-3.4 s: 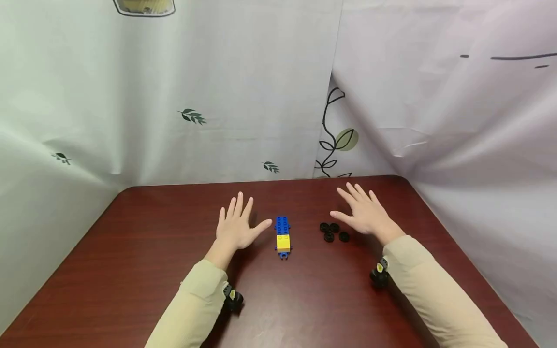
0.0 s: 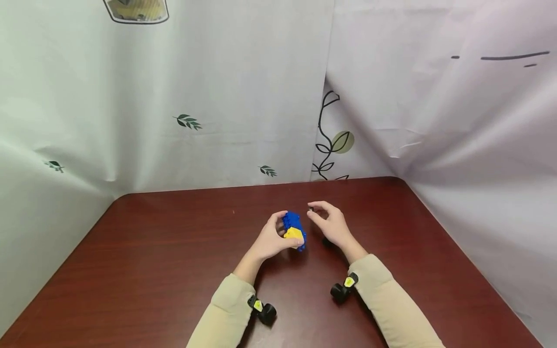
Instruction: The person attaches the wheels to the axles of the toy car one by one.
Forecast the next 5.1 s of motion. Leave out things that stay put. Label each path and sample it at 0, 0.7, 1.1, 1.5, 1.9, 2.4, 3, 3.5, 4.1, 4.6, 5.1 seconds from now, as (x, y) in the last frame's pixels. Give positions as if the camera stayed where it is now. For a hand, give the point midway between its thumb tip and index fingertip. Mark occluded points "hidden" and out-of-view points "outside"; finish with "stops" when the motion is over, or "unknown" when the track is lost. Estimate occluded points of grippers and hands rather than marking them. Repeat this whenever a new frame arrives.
black toy wheel: (312, 210) (305, 212) (302, 212) (302, 212) (302, 211) (307, 212) (306, 212) (306, 213) (306, 213) (304, 214) (295, 207)
left hand: (290, 226) (290, 227) (293, 227) (293, 227) (295, 226) (300, 227) (300, 228) (300, 229) (301, 230) (298, 229) (289, 220)
right hand: (306, 210) (303, 214) (300, 214) (299, 214) (300, 212) (301, 208) (300, 208) (302, 207) (303, 207) (302, 206) (318, 210)

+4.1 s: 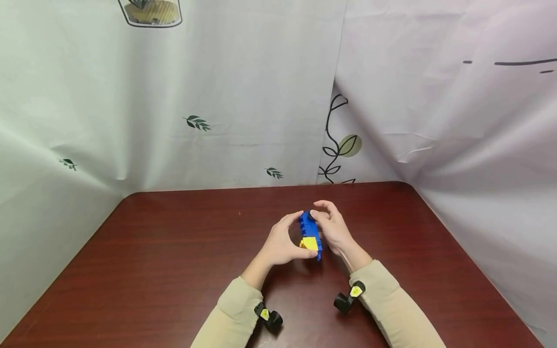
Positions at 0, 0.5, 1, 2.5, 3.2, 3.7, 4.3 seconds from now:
blue and yellow toy car: (311, 235) (308, 233) (301, 226) hidden (298, 228) stops
black toy wheel: (312, 216) (310, 216) (301, 209) hidden (299, 213) stops
black toy wheel: hidden hidden (338, 234) (337, 232) (323, 218) (321, 216) (312, 218)
left hand: (307, 232) (304, 231) (295, 222) unknown
right hand: (309, 210) (308, 209) (324, 212) (334, 234) (318, 220) (315, 218) (311, 222)

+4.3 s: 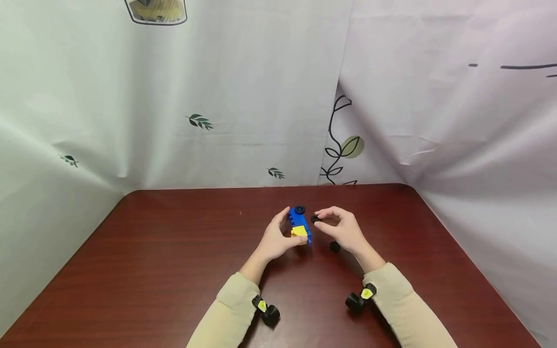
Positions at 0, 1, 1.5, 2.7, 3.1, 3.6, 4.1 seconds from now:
black toy wheel: (315, 219) (308, 227) (311, 228) (312, 231) stops
right hand: (314, 223) (304, 229) (306, 221) (302, 224) (304, 222) (306, 222) (311, 216)

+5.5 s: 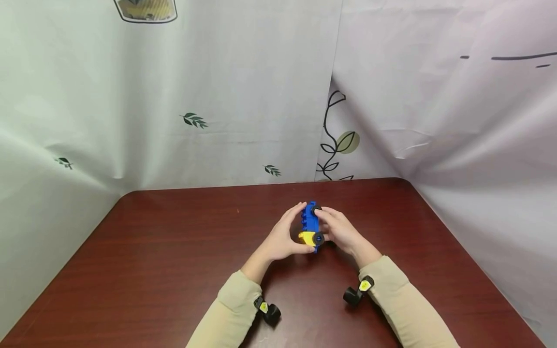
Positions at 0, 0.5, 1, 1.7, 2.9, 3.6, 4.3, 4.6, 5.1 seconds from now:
blue and yellow toy car: (311, 228) (310, 225) (308, 223) (301, 220) (298, 219) (301, 220) (298, 227) (300, 231) (301, 232)
black toy wheel: (317, 210) (316, 212) (314, 215) (307, 223) hidden hidden hidden hidden hidden
black toy wheel: (319, 239) (317, 240) (313, 241) (306, 236) hidden hidden hidden hidden hidden
left hand: (308, 227) (306, 222) (299, 217) (288, 207) (291, 214) (293, 216) (292, 224) (293, 227) (296, 230)
right hand: (309, 213) (310, 211) (308, 211) (302, 216) (298, 221) (304, 214) (312, 219) (319, 226) (325, 240)

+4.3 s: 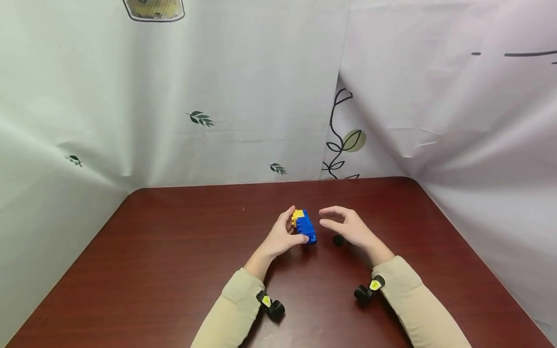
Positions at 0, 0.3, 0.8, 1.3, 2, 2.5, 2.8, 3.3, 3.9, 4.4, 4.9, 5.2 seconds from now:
blue and yellow toy car: (304, 226) (305, 229) (307, 231) (308, 231) (308, 232) (309, 232) (311, 234) (311, 233) (316, 235) (321, 236) stops
black toy wheel: (339, 240) (339, 240) (339, 240) (337, 238) (335, 222) (331, 216) (327, 214) (323, 215) (319, 216) (324, 217) stops
left hand: (297, 223) (299, 226) (302, 229) (302, 230) (302, 230) (304, 230) (307, 232) (306, 231) (311, 231) (318, 233) stops
right hand: (317, 218) (324, 225) (331, 239) (333, 242) (330, 223) (325, 215) (321, 214) (320, 219) (316, 217) (319, 212) (318, 210) (321, 208)

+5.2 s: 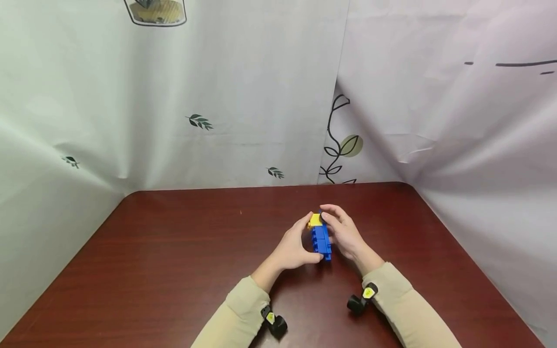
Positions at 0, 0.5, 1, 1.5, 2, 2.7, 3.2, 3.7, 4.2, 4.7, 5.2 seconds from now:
blue and yellow toy car: (320, 236) (320, 236) (319, 235) (312, 231) (310, 231) (308, 230) (309, 230) (309, 230) (308, 228) stops
black toy wheel: (324, 218) (323, 220) (320, 217) (312, 216) (310, 215) (309, 216) (309, 215) (309, 216) (308, 214) stops
black toy wheel: hidden hidden hidden (350, 242) (350, 240) (345, 226) (341, 223) (334, 225) (324, 224) (318, 228) (317, 228)
left hand: (315, 234) (315, 235) (313, 233) (306, 231) (303, 230) (302, 230) (302, 230) (302, 230) (301, 228) stops
right hand: (318, 211) (321, 212) (319, 210) (338, 220) (346, 242) (340, 230) (335, 226) (330, 226) (320, 225) (313, 229) (311, 230)

